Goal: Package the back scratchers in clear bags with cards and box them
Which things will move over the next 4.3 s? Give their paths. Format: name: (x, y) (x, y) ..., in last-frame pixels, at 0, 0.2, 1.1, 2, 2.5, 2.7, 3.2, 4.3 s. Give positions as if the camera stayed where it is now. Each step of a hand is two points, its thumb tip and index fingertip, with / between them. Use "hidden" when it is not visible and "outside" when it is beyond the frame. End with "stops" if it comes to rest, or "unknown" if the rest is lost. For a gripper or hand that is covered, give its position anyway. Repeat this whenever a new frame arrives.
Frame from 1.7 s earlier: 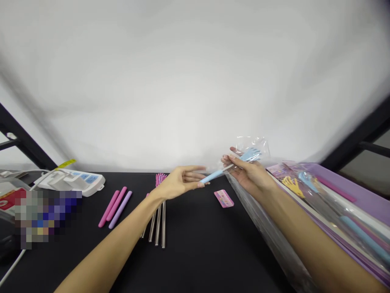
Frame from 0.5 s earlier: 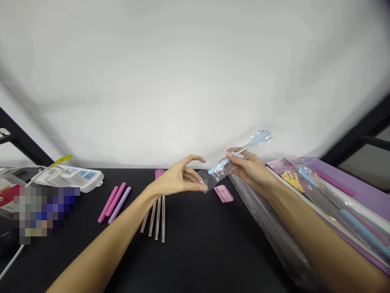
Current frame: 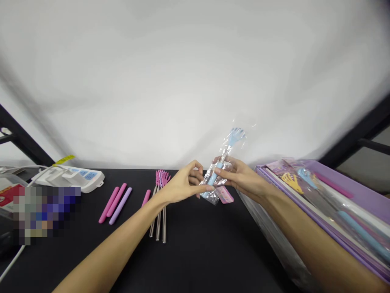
blue back scratcher: (222, 161) (218, 171) (205, 222) (207, 231) (206, 231) (206, 233) (204, 238) (204, 238)
clear plastic bag: (224, 160) (218, 176) (207, 224) (210, 231) (209, 231) (209, 231) (207, 235) (208, 235)
pink printed card: (224, 195) (224, 195) (224, 195) (224, 195) (226, 194) (235, 198) (214, 169) (210, 178)
left hand: (216, 189)/(206, 177) (209, 178)/(204, 166) (197, 178)/(197, 153) (203, 191)/(206, 165) (203, 192)/(206, 166) (204, 193)/(206, 166) (209, 197)/(209, 158) (210, 196)/(208, 154)
right hand: (214, 168)/(212, 165) (210, 179)/(211, 176) (224, 196)/(219, 183) (230, 203)/(222, 189) (231, 202)/(230, 189) (236, 205)/(238, 197) (218, 168)/(222, 167) (215, 174)/(214, 166)

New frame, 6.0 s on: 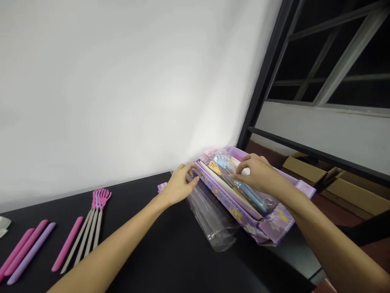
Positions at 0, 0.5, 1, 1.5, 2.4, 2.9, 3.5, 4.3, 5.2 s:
blue back scratcher: (243, 187) (157, 186) stops
clear plastic bag: (241, 183) (146, 186) stops
pink back scratcher with metal shaft: (99, 224) (99, 224) (89, 239) (109, 210) (107, 165) (111, 165) (115, 171) (114, 185) (116, 176)
pink handle grip: (68, 243) (68, 243) (68, 243) (68, 243) (78, 212) (74, 192) (97, 187) (110, 187) outside
pink handle grip: (15, 253) (15, 253) (15, 253) (36, 262) outside stops
pink handle grip: (27, 247) (27, 247) (27, 247) (52, 251) (30, 248) stops
purple handle grip: (32, 253) (32, 253) (32, 253) (55, 253) (24, 257) stops
left hand: (199, 178)/(200, 172) (104, 191)/(107, 193) (39, 241)/(52, 224) (70, 236)/(75, 228) (87, 202)/(87, 203) (86, 188)/(94, 191) (104, 188)/(110, 184) (110, 188)/(119, 187) (90, 188)/(96, 180)
right hand: (229, 176)/(236, 178) (129, 187)/(136, 186) (104, 228)/(109, 220) (117, 208)/(121, 195) (117, 157)/(123, 162) (119, 156)/(131, 160) (118, 163)/(130, 172) (118, 186)/(131, 193) (156, 169)/(170, 172)

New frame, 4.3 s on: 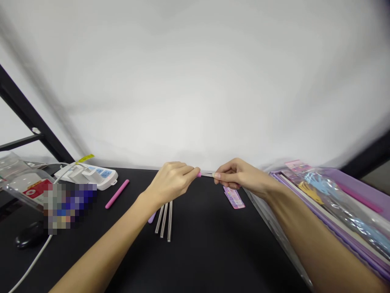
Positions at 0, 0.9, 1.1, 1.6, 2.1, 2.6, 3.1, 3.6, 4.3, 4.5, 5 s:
pink back scratcher with metal shaft: (210, 175) (206, 166) (197, 168) (192, 166) (193, 173) (201, 172) (210, 175) (202, 171) (210, 170) (213, 174) (219, 175)
pink handle grip: (196, 174) (130, 163) (125, 167) (113, 156) (129, 170) (156, 170) (197, 174) (147, 169) (183, 169) (194, 173) (204, 175)
left hand: (198, 175)/(199, 175) (175, 169)/(178, 163) (187, 170)/(190, 165) (187, 167)/(186, 168) (199, 177)/(200, 175) (191, 173)/(188, 172) (192, 173)/(191, 172) (188, 170)/(191, 162) (182, 170)/(179, 171) (186, 175)/(183, 177) (206, 179)/(205, 176)
right hand: (210, 176)/(216, 186) (246, 170)/(256, 178) (244, 172)/(253, 179) (242, 174)/(241, 178) (228, 178)/(229, 185) (227, 174)/(226, 178) (217, 179)/(223, 188) (234, 175)/(248, 182) (230, 181)/(237, 179) (227, 182)/(235, 181) (229, 179)/(228, 183)

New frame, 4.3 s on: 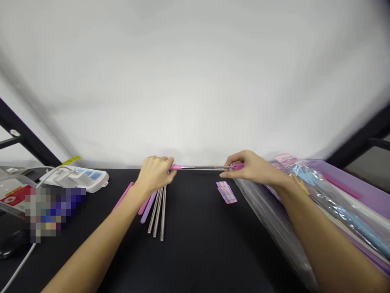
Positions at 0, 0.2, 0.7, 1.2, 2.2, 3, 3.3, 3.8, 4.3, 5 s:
pink back scratcher with metal shaft: (201, 168) (204, 171) (209, 172) (210, 180) (193, 169) (196, 178) (198, 164) (198, 163) (204, 165) (215, 166)
pink handle grip: (175, 168) (186, 171) (195, 172) (198, 180) (176, 171) (178, 176) (180, 169) (182, 168) (188, 173) (193, 179)
clear plastic bag: hidden hidden hidden (277, 213) (217, 150) (227, 151) (235, 144) (235, 143) (240, 144) (231, 154)
left hand: (174, 168)/(171, 170) (178, 173)/(175, 176) (197, 176)/(197, 173) (202, 183)/(199, 184) (187, 171)/(183, 176) (188, 179)/(185, 182) (189, 171)/(185, 175) (188, 169)/(185, 169) (196, 172)/(195, 167) (195, 179)/(201, 165)
right hand: (221, 177)/(228, 175) (219, 178)/(227, 177) (219, 175)/(219, 180) (272, 200)/(269, 203) (242, 172)/(234, 156) (241, 146)/(248, 156) (238, 145)/(246, 156) (237, 146)/(245, 157) (232, 150)/(236, 157) (222, 157)/(218, 162)

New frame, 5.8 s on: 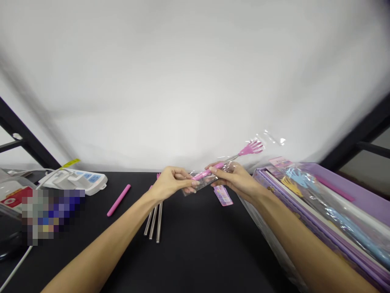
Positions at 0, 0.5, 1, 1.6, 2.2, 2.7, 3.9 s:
pink back scratcher with metal shaft: (227, 161) (227, 161) (211, 166) (210, 219) (203, 240) (203, 246) (205, 247)
pink handle grip: (207, 172) (213, 174) (204, 185) (219, 248) (206, 265) (207, 271) (206, 275)
clear plastic bag: (232, 160) (231, 158) (213, 164) (209, 225) (204, 232) (204, 236) (206, 238)
pink printed card: (223, 195) (223, 195) (223, 195) (223, 195) (222, 195) (221, 192) (208, 180)
left hand: (200, 183)/(195, 183) (200, 190)/(200, 186) (205, 197)/(198, 181) (197, 175)/(195, 163) (200, 196)/(199, 174) (203, 204)/(204, 181) (208, 205)/(208, 175)
right hand: (211, 169)/(208, 170) (216, 166)/(214, 160) (204, 182)/(203, 174) (210, 240)/(211, 229) (225, 208)/(216, 187) (224, 200)/(219, 189) (210, 177)/(212, 177)

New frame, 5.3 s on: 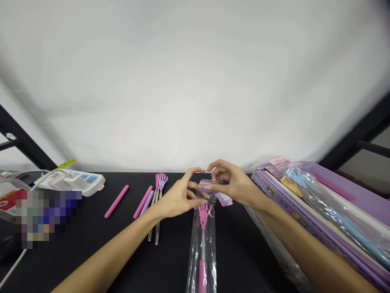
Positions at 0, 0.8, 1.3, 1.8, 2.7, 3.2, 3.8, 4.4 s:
pink back scratcher with metal shaft: (203, 248) (203, 245) (239, 201) hidden hidden (307, 186) stops
pink handle grip: (202, 277) (205, 272) (257, 222) hidden hidden hidden hidden hidden
purple handle grip: (147, 203) (147, 203) (147, 203) (147, 203) (147, 203) (147, 203) (147, 203) (138, 200)
clear plastic bag: (203, 243) (203, 241) (243, 208) hidden hidden (304, 186) stops
pink printed card: (207, 186) (204, 187) (192, 156) (291, 163) stops
purple back scratcher with metal shaft: (158, 223) (158, 223) (158, 223) (158, 223) (158, 223) (158, 223) (158, 223) (169, 207)
left hand: (209, 202)/(206, 174) (206, 197)/(201, 171) (202, 163)/(191, 150) (279, 202)/(279, 187) (247, 183)/(246, 185) (146, 183)/(152, 181) (148, 197)/(145, 198) (148, 192)/(144, 196)
right hand: (207, 184)/(208, 174) (208, 185)/(216, 175) (223, 193)/(228, 185) unknown

